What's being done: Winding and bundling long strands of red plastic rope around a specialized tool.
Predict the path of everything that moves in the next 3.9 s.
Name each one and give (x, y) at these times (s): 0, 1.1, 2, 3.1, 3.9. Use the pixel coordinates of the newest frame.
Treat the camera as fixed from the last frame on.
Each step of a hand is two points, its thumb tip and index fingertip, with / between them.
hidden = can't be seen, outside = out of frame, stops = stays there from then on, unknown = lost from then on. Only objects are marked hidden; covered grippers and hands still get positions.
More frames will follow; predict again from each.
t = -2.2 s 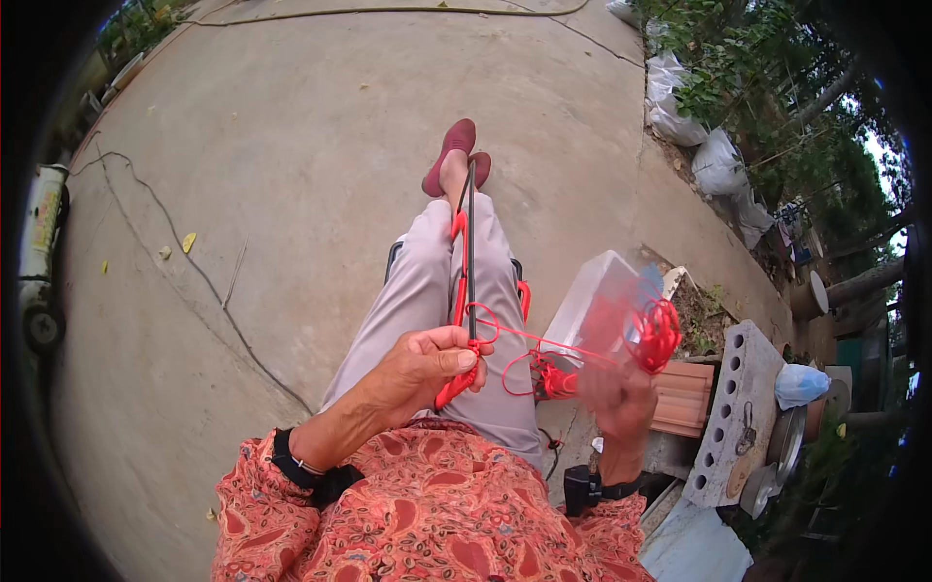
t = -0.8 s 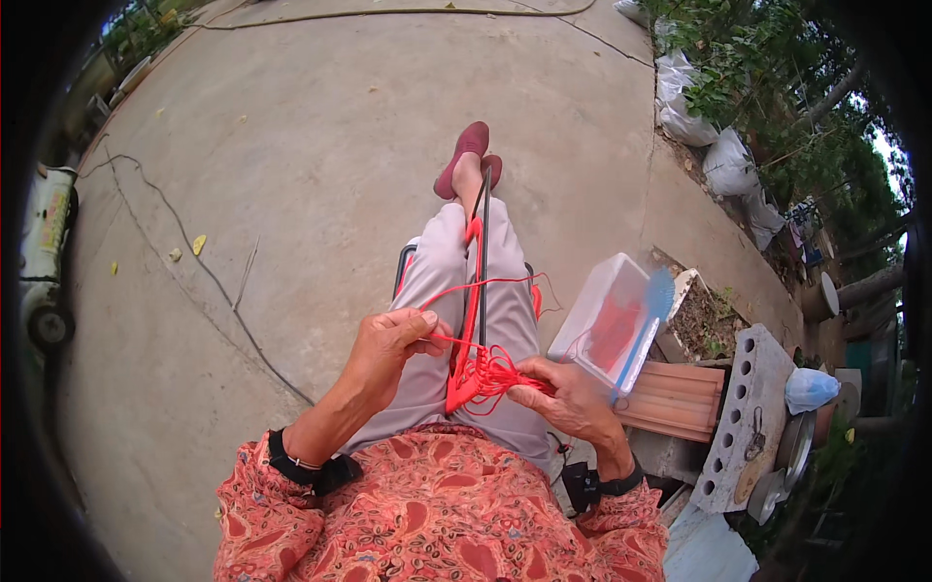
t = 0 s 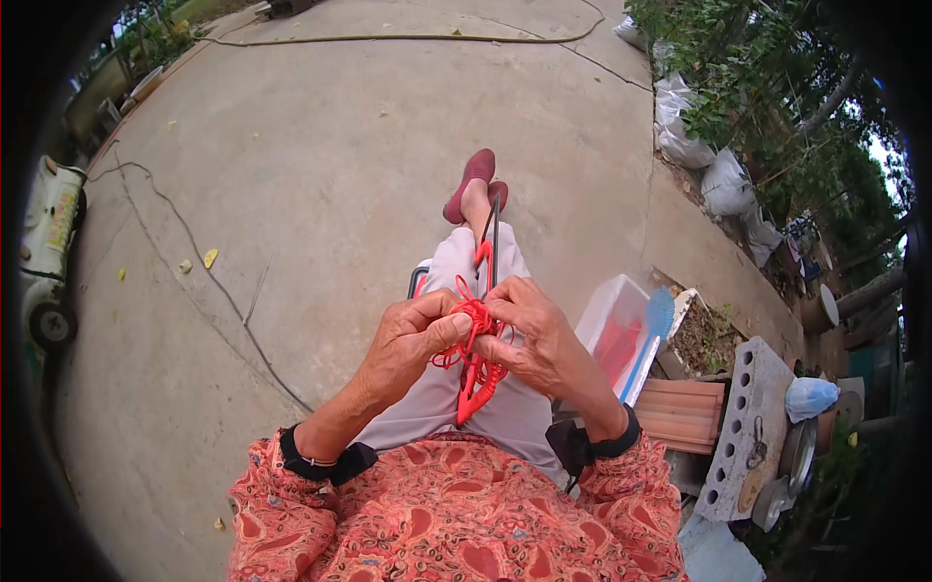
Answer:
bundle of red plastic rope: (473, 326) (520, 319) (654, 398) (474, 317) (580, 352)
left hand: (463, 316)/(460, 336) (486, 345)/(500, 362) (470, 353)/(485, 361) (471, 349)/(472, 350) (503, 365)/(507, 359)
right hand: (483, 341)/(481, 311) (512, 331)/(505, 346) (653, 394)/(651, 420) (495, 362)/(488, 345) (608, 367)/(611, 346)

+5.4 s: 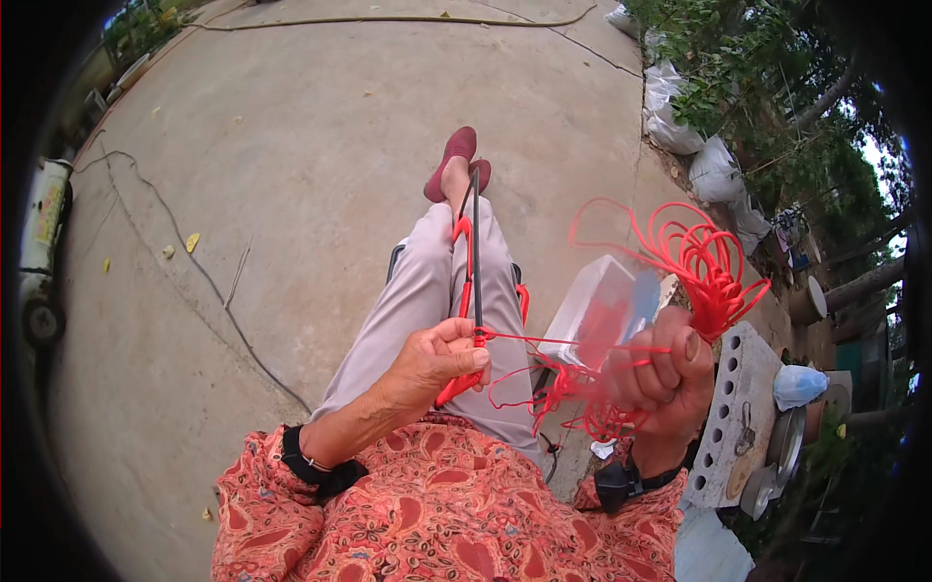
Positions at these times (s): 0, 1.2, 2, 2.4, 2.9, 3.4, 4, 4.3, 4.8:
bundle of red plastic rope: (696, 323) (495, 365) (462, 290) (721, 381) (544, 327) (631, 386) (682, 406) (676, 395) (556, 269)
left hand: (488, 353)/(490, 336) (424, 317)/(435, 327) (416, 290)/(432, 309) (441, 312)/(462, 332) (460, 324)/(475, 345) (471, 347)/(487, 336) (477, 349)/(475, 332) (470, 351)/(469, 332) (453, 290)/(453, 248)
right hand: (694, 323)/(677, 377) (494, 371)/(501, 368) (486, 302)/(483, 281) (773, 356)/(764, 355) (544, 330)/(535, 339) (628, 382)/(619, 408) (717, 401)/(685, 429) (710, 380)/(682, 409) (536, 292)/(553, 273)

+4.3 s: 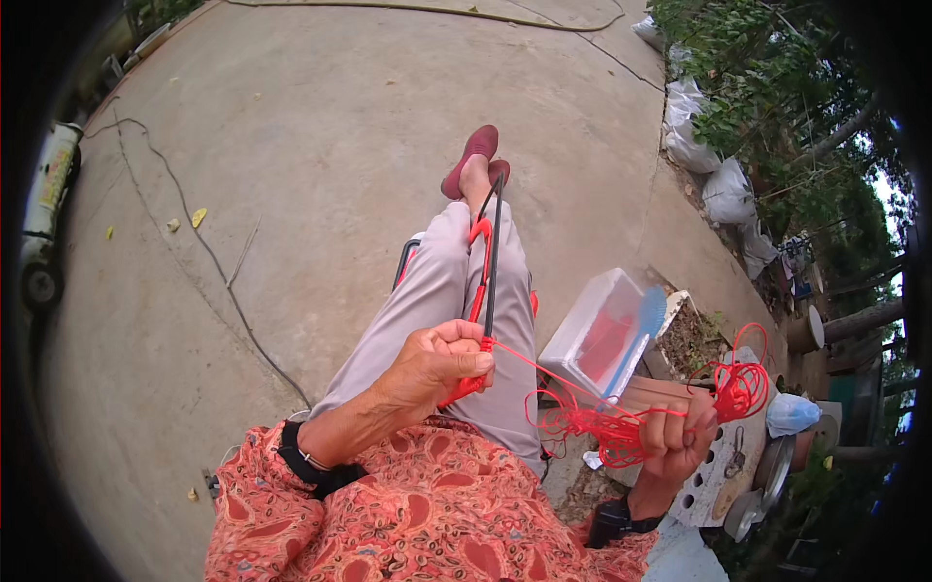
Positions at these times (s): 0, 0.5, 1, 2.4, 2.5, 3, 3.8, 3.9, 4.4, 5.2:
bundle of red plastic rope: (684, 419) (580, 282) (471, 295) (549, 321) (562, 325) (705, 437) (633, 347) (621, 354) (605, 352) (459, 346)
left hand: (489, 358)/(487, 337) (483, 297)/(485, 253) (443, 306)/(445, 305) (486, 352)/(486, 351) (490, 352)/(493, 353) (485, 346)/(495, 364) (503, 358)/(513, 355) (507, 359)/(516, 351) (513, 339)/(501, 311) (453, 336)/(453, 352)
right hand: (719, 407)/(689, 432) (559, 303)/(576, 286) (516, 340)/(521, 320) (572, 339)/(571, 317) (601, 337)/(596, 317) (719, 416)/(717, 413) (620, 370)/(589, 372) (609, 380)/(576, 374) (576, 391)/(561, 352) (465, 354)/(479, 326)

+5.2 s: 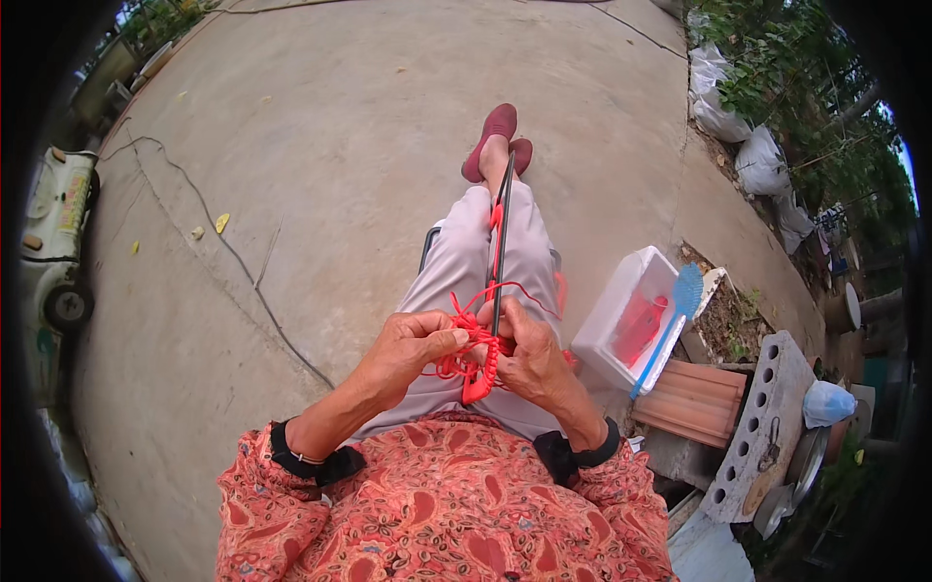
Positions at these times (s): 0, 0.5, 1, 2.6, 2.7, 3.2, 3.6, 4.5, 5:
bundle of red plastic rope: (469, 340) (485, 302) (744, 388) (634, 356) (614, 329) (508, 283) (495, 273) (705, 384) (647, 393)
left hand: (460, 331)/(462, 347) (477, 301)/(481, 312) (479, 298)/(490, 318) (479, 331)/(501, 344) (473, 335)/(488, 337) (482, 287)/(487, 260) (468, 325)/(472, 325) (474, 337)/(493, 347) (478, 336)/(495, 350)
right hand: (476, 349)/(490, 318) (487, 325)/(492, 300) (788, 361)/(777, 375) (629, 369)/(630, 398) (612, 328)/(613, 338) (518, 296)/(529, 258) (499, 346)/(498, 327) (747, 375)/(732, 374) (660, 379)/(652, 375)

